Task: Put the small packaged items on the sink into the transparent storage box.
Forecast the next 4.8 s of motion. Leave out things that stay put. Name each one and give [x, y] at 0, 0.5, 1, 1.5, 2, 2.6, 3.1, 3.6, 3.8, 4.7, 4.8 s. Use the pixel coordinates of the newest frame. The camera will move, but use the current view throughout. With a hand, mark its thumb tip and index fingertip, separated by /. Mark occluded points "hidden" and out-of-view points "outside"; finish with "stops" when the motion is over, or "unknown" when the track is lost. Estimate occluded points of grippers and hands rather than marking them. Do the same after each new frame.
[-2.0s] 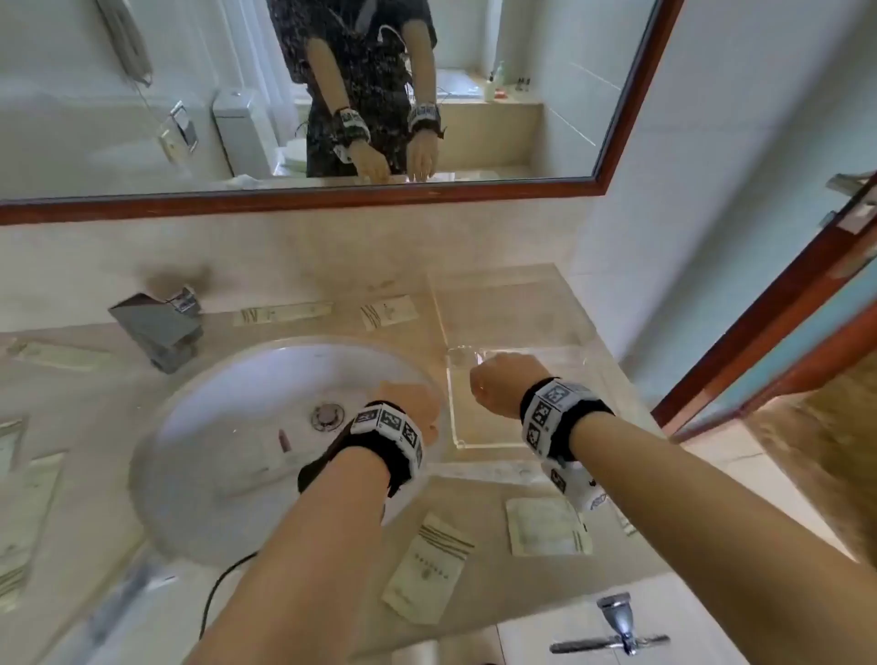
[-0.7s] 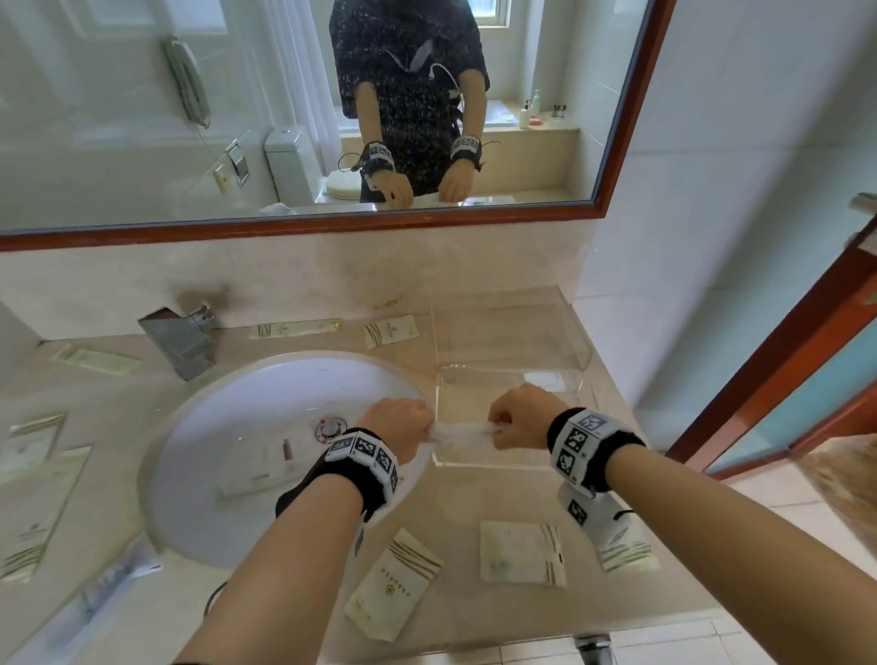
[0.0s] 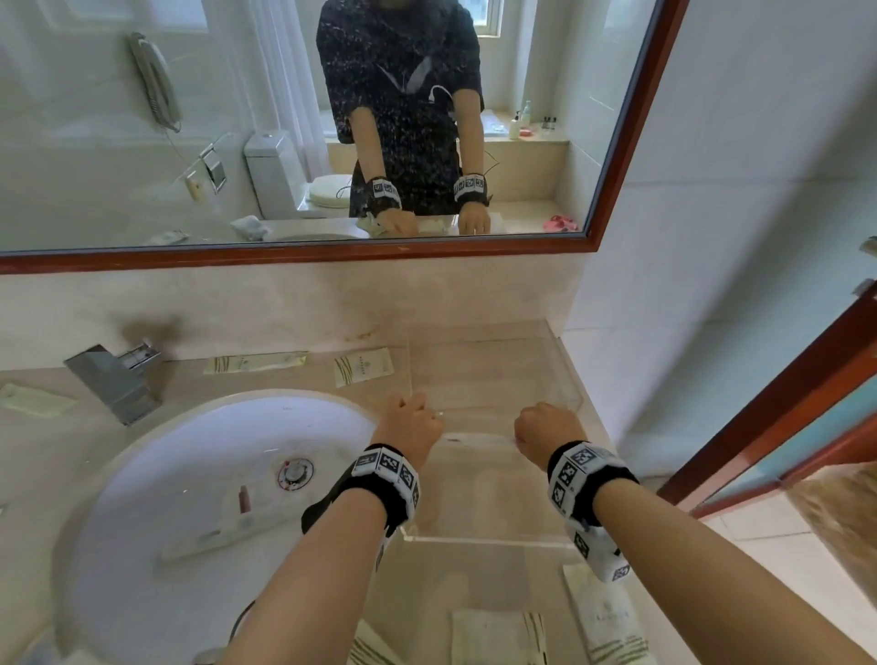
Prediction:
square pale striped sachet: [499, 640] [499, 640] [499, 640] [499, 640] [507, 648] [514, 633] [468, 471] [441, 469] [442, 466] [460, 487] [460, 493]
cream sachet with gold stripes: [607, 617] [607, 617] [607, 617] [607, 617] [594, 610] [596, 627] [540, 461] [493, 480] [493, 481] [521, 499] [524, 505]
left hand: [415, 423]/[426, 425] [406, 425]/[416, 435] [419, 444]/[423, 441] [460, 514]/[452, 507] [525, 658]/[522, 591] [530, 649]/[505, 615] [469, 464]/[459, 452] [419, 453]/[438, 445] [418, 449]/[437, 446] [452, 503]/[472, 468] [447, 508]/[473, 481]
right hand: [525, 425]/[528, 431] [528, 437]/[522, 438] [523, 467]/[512, 452] [550, 478]/[532, 475] [600, 604]/[613, 587] [590, 627]/[603, 574] [564, 463]/[575, 460] [520, 474]/[522, 479] [516, 480]/[522, 481] [512, 493]/[512, 469] [517, 499]/[518, 475]

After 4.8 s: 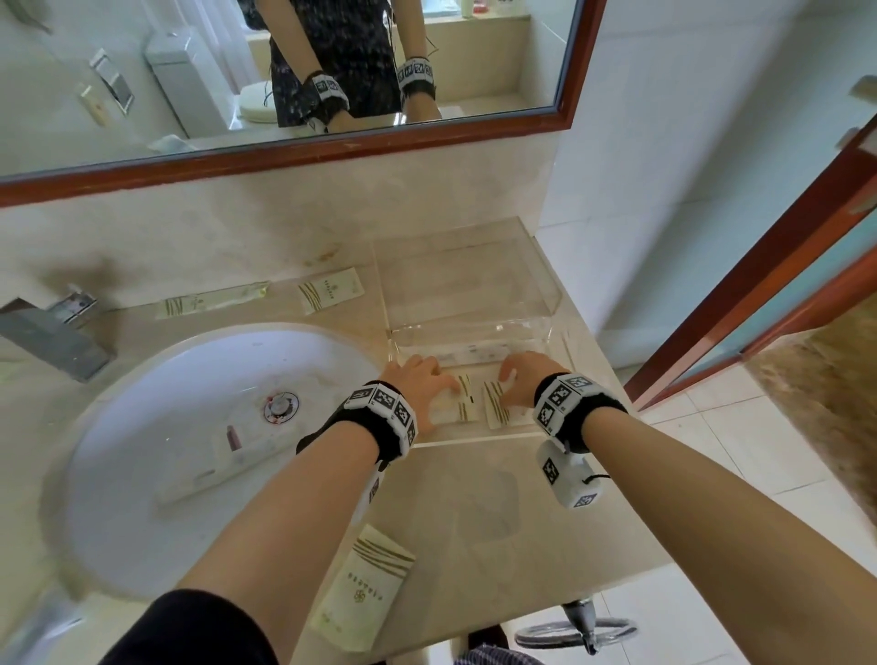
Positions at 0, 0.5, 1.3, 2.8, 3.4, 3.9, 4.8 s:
cream sachet with gold stripes: [510, 403] [520, 406] [530, 403] [530, 403] [530, 403] [530, 403] hidden
cream sachet with gold stripes and logo: [363, 588] [363, 588] [358, 602] [327, 404] [314, 391] [371, 337] [501, 403]
cream sachet with gold stripes and logo: [342, 463] [342, 463] [342, 463] [335, 457] [341, 452] [334, 343] [451, 411]
left hand: [435, 416]/[458, 388] [438, 420]/[460, 406] [231, 496]/[254, 462] [314, 458]/[318, 450] [320, 458]/[325, 441] [318, 340]/[324, 315] [442, 395]/[458, 378]
right hand: [503, 399]/[502, 376] [520, 414]/[514, 386] [340, 636]/[343, 563] [310, 401]/[318, 386] [311, 383]/[310, 374] [392, 337]/[385, 306] [510, 374]/[491, 367]

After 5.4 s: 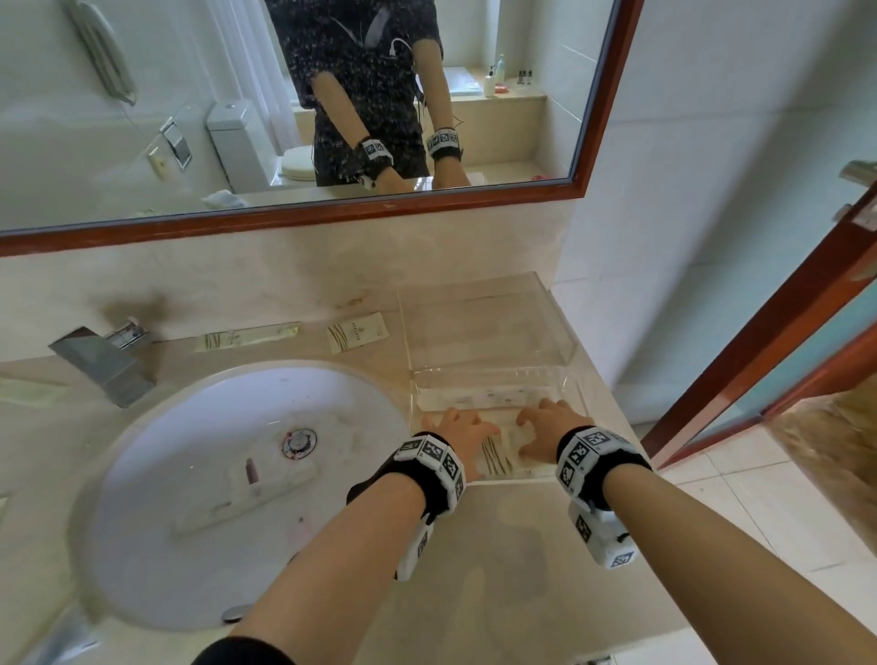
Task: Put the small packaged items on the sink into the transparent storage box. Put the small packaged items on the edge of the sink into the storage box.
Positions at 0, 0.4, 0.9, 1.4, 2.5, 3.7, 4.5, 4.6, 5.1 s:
left hand: [475, 471]/[496, 430] [463, 459]/[494, 424] [496, 467]/[498, 447] [477, 459]/[485, 428] [476, 460]/[493, 433] [477, 458]/[480, 422] [290, 427]/[283, 388] [269, 417]/[264, 379] [257, 357]/[251, 331]
right hand: [521, 449]/[516, 419] [521, 449]/[516, 416] [517, 456]/[512, 424] [515, 448]/[506, 417] [512, 453]/[500, 431] [541, 433]/[525, 422] [330, 382]/[320, 372] [320, 374]/[313, 363] [354, 345]/[348, 333]

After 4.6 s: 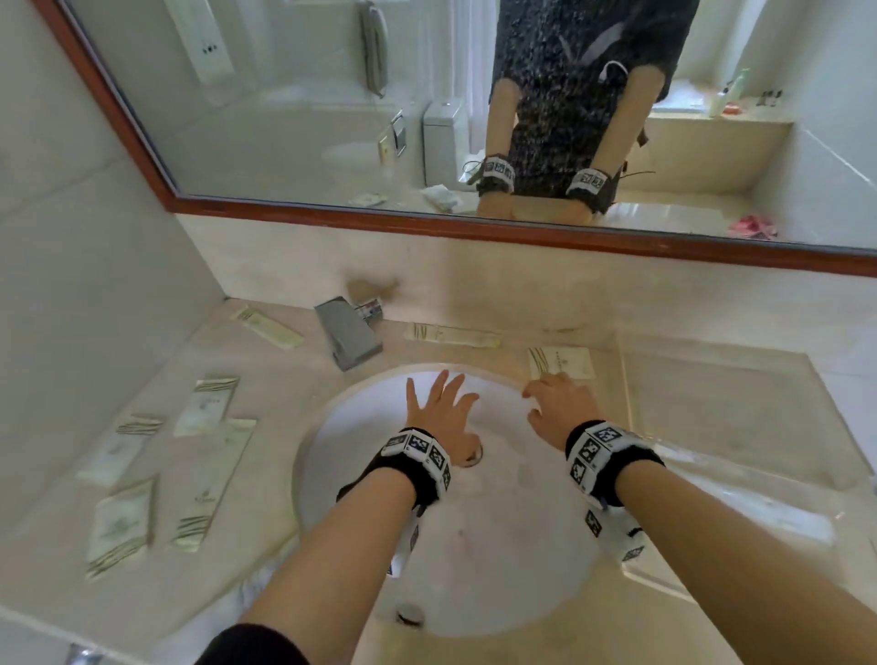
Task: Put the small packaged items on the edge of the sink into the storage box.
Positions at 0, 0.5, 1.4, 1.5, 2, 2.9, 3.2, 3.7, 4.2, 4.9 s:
narrow cream striped packet: [454, 336] [456, 333] [460, 349] [466, 350] [514, 341] [755, 478] [775, 507] [759, 504] [749, 498] [736, 494]
small cream striped sachet: [560, 362] [556, 363] [552, 367] [556, 366] [554, 366] [757, 574] stops
left hand: [476, 431]/[474, 389] [462, 360]/[460, 332] [454, 350]/[458, 342] [455, 352]/[460, 339] [506, 349]/[496, 352] [713, 470]/[737, 467] [732, 484]/[760, 490] [727, 488]/[744, 482] [691, 462]/[697, 470] [645, 447]/[644, 451]
right hand: [533, 404]/[524, 388] [558, 377]/[551, 361] [547, 377]/[550, 384] [550, 378]/[551, 384] [554, 385]/[554, 384] [800, 608]/[795, 606] [796, 614]/[788, 610] [789, 511]/[777, 492] [785, 503]/[808, 502] [748, 532]/[749, 513]

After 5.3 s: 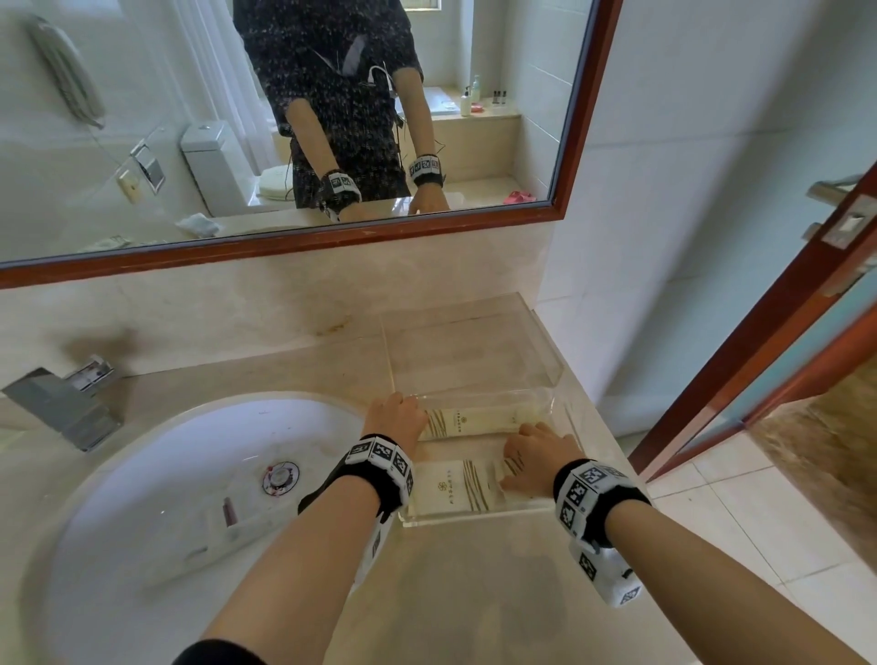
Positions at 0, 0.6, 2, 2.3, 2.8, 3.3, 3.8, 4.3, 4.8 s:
wide cream striped sachet: hidden hidden outside outside outside outside [270, 477] [431, 444] [457, 486]
long cream striped packet: outside outside outside outside outside [50, 459] [343, 410] [486, 401] [466, 420]
left hand: [408, 422]/[413, 422] [358, 437]/[361, 422] outside outside outside outside [281, 466]/[248, 456] [414, 438]/[409, 429] [434, 473]/[431, 456]
right hand: [498, 480]/[504, 455] [431, 419]/[429, 420] outside outside outside [22, 479]/[42, 482] [341, 426]/[350, 427] [505, 390]/[497, 390] [483, 405]/[469, 406]

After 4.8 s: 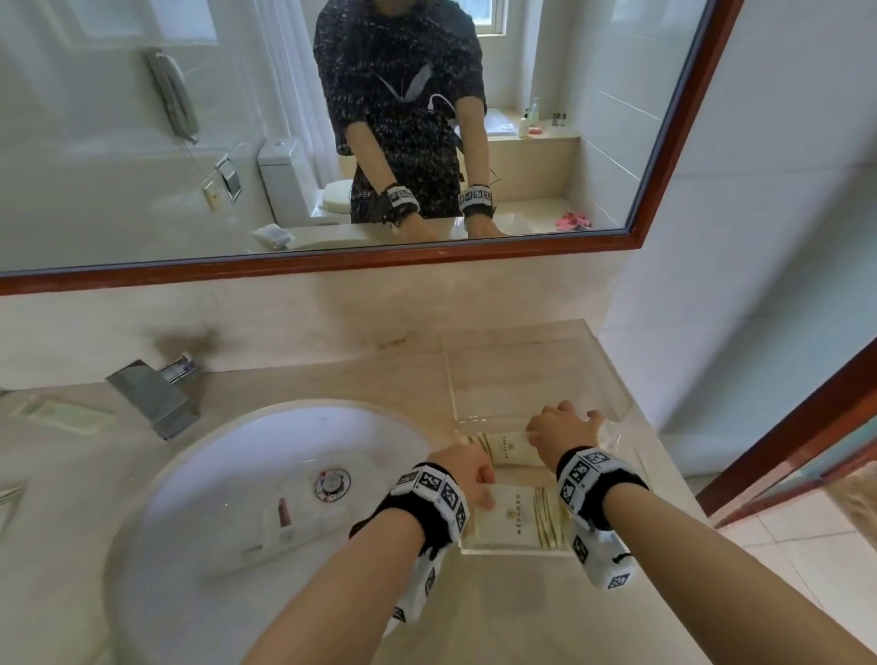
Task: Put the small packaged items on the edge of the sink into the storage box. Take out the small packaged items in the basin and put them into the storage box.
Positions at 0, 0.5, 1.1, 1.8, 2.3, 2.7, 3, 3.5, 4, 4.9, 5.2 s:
small clear packet with red item: [284, 511] [284, 511] [284, 511] [284, 511] [284, 511] [284, 511] [284, 517] [286, 527] [263, 493] [393, 403] [443, 419]
long clear plastic packet: [267, 553] [267, 553] [267, 553] [267, 553] [267, 553] [279, 550] [287, 547] [298, 545] [295, 514] [479, 432] [521, 434]
left hand: [495, 501]/[490, 482] [498, 483]/[498, 465] [495, 524]/[512, 486] [420, 513]/[421, 467] [243, 556]/[248, 521] [261, 532]/[268, 519] [266, 522]/[299, 502] [280, 531]/[282, 502] [274, 497]/[239, 498] [377, 392]/[361, 400] [421, 407]/[420, 406]
right hand: [545, 434]/[529, 433] [531, 428]/[528, 422] [517, 454]/[523, 432] [434, 419]/[441, 420] [281, 461]/[292, 462] [298, 506]/[302, 494] [317, 534]/[311, 519] [321, 522]/[313, 524] [314, 502]/[304, 498] [543, 414]/[533, 411] [576, 431]/[569, 427]

